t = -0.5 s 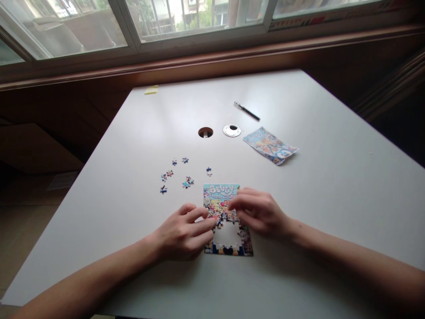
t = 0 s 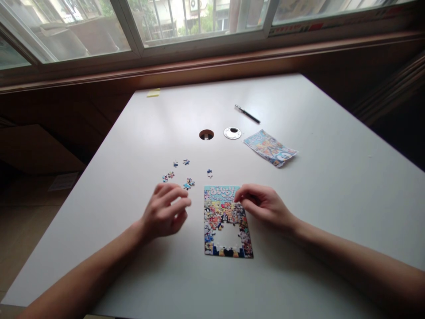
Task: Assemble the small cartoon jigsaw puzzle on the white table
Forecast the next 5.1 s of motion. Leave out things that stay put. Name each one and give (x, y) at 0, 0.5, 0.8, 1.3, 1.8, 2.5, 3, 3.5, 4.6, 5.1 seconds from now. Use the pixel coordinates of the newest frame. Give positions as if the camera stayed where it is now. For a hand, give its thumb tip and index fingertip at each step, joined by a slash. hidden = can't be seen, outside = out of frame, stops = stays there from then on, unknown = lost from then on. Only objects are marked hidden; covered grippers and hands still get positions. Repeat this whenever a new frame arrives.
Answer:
pink patterned jigsaw piece: (171, 175) (171, 175) (171, 175) (170, 177) (173, 176) (171, 154) (171, 154) (167, 146) hidden (172, 181)
left hand: (181, 205)/(187, 205) (170, 178)/(171, 172) (170, 178)/(172, 176) (170, 180)/(174, 176) (173, 180)/(176, 174) (171, 178)/(170, 173) (165, 157)/(169, 155) (168, 147)/(171, 145) (181, 182)/(185, 176) (184, 180)/(187, 179)

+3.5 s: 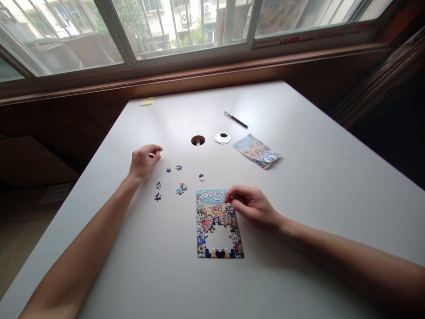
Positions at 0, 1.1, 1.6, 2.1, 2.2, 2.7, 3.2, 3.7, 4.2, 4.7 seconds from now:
pink patterned jigsaw piece: (159, 152) hidden (165, 186) stops
dark multicolored jigsaw piece: (183, 186) (183, 186) (181, 184) (171, 184) (171, 184) (171, 184) (171, 184) (171, 184) (163, 176) (172, 179)
left hand: (161, 153)/(163, 152) (174, 187)/(178, 182) (177, 185)/(180, 184) (153, 177)/(157, 176) (153, 184)/(157, 182) (158, 197)/(161, 198) (157, 200)/(158, 200) (159, 188)/(163, 186) (160, 178)/(161, 176) (162, 181)/(165, 179)

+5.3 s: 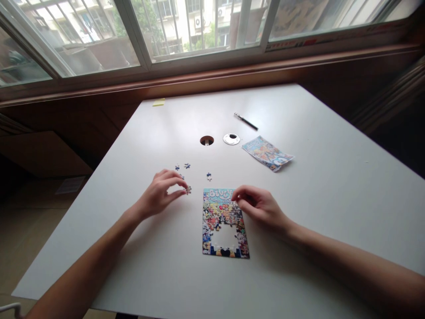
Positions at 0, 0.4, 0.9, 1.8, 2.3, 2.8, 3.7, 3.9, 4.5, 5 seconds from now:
pink patterned jigsaw piece: (188, 190) (222, 225) stops
dark multicolored jigsaw piece: (180, 176) (180, 176) (180, 176) (180, 176) (180, 177) (181, 177) (182, 181) (204, 202) (223, 212) (230, 226)
left hand: (188, 194)/(189, 193) (222, 228)/(222, 226) (221, 228)/(222, 227) (219, 236)/(226, 228) (178, 184)/(183, 179) (178, 180)/(183, 174) (181, 182)/(182, 183) (201, 199)/(204, 202) (220, 218)/(224, 217) (225, 229)/(233, 230)
right hand: (239, 201)/(233, 202) (239, 203)/(231, 204) (238, 204)/(231, 206) (238, 203)/(231, 205) (239, 205)/(232, 206) (240, 204)/(232, 205) (239, 204)/(231, 205) (240, 204)/(231, 206) (229, 215)/(226, 217) (233, 201)/(227, 203)

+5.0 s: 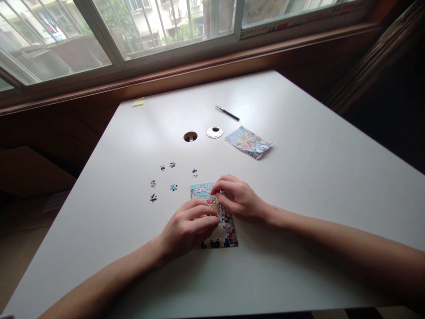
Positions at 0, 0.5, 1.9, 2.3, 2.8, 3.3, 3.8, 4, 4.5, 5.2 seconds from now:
left hand: (212, 223)/(219, 223) (217, 224)/(224, 224) (194, 221)/(206, 217) (209, 235)/(216, 224) (176, 206)/(180, 204) (141, 193)/(140, 195) (142, 195)/(138, 196) (141, 194)/(138, 196) (142, 195)/(141, 197) (143, 191)/(144, 196)
right hand: (218, 194)/(212, 197) (215, 201)/(210, 201) (224, 214)/(201, 198) (224, 216)/(201, 200) (225, 203)/(213, 191) (239, 192)/(243, 195) (248, 192)/(250, 194) (248, 193)/(253, 197) (248, 197)/(257, 200) (250, 200)/(256, 203)

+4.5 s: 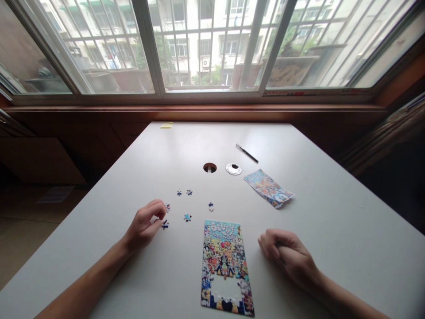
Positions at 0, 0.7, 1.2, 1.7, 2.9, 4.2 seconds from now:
left hand: (158, 219)/(158, 222) (160, 215)/(161, 221) (162, 215)/(162, 222) (161, 216)/(162, 222) (155, 206)/(159, 207) (162, 226)/(167, 221)

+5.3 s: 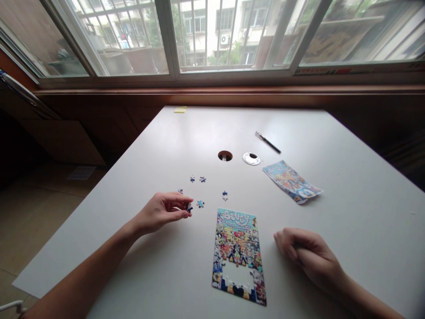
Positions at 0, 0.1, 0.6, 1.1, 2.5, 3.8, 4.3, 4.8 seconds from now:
navy blue jigsaw piece: (189, 208) (189, 209) (189, 219) (188, 224) (204, 230) (226, 269) (230, 268) hidden
left hand: (188, 215)/(193, 202) (188, 215)/(194, 203) (189, 228)/(189, 217) (190, 237)/(187, 224) (200, 236)/(202, 227) (225, 269)/(227, 261) (227, 276)/(230, 270) (227, 289)/(232, 273)
right hand: (287, 251)/(299, 262) (286, 251)/(299, 262) (287, 251)/(299, 262) (286, 250)/(298, 261) (291, 255)/(296, 262) (292, 261)/(289, 269) stops

